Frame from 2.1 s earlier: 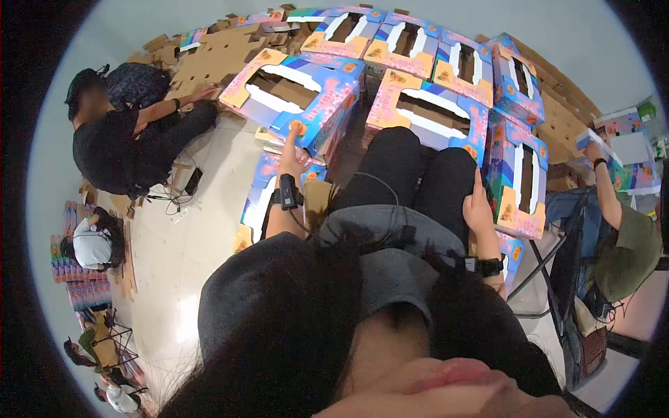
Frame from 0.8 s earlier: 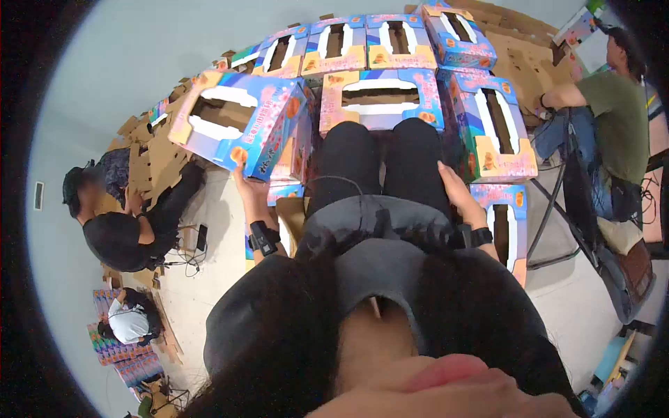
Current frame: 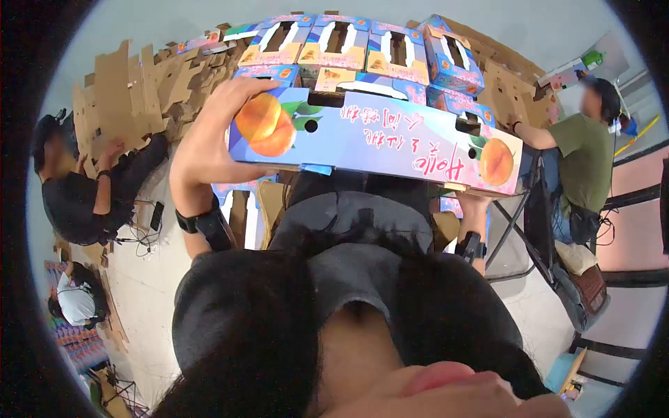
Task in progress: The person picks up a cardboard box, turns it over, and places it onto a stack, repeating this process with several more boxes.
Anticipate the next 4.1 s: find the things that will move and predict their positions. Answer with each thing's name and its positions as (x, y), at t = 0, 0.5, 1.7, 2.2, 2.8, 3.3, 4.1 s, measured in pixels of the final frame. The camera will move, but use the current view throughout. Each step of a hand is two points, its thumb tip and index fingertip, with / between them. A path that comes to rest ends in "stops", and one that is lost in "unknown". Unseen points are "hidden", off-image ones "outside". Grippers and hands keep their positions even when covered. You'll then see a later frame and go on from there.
blue and pink peach-print cardboard box: (371, 136) (376, 102) (543, 195) (487, 267) (477, 254) (485, 177) (471, 146)
left hand: (261, 164)/(275, 87) (281, 120)/(250, 71) (451, 125)/(462, 116) (476, 209)/(467, 212) (465, 209)/(459, 200) (478, 200)/(468, 195) (472, 198)/(457, 192)
right hand: (498, 172)/(482, 158) (490, 135)/(476, 122) (586, 294)/(587, 273) (500, 322)/(491, 313) (489, 306)/(480, 296) (510, 227)/(497, 218) (492, 191)/(479, 185)

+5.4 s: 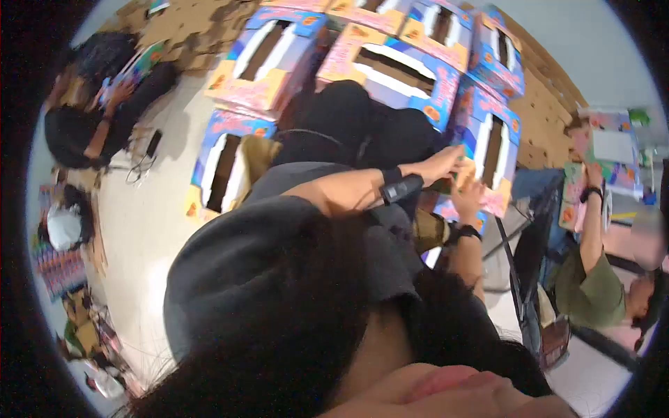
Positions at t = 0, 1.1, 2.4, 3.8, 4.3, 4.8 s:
left hand: (462, 146)/(467, 155) (240, 135)/(247, 139) (246, 89)/(230, 81) (326, 70)/(322, 82) (324, 69)/(322, 82) (330, 64)/(334, 74)
right hand: (452, 181)/(473, 171) (263, 124)/(265, 111) (300, 91)/(300, 88) (435, 117)/(423, 122) (433, 120)/(425, 121) (439, 110)/(427, 113)

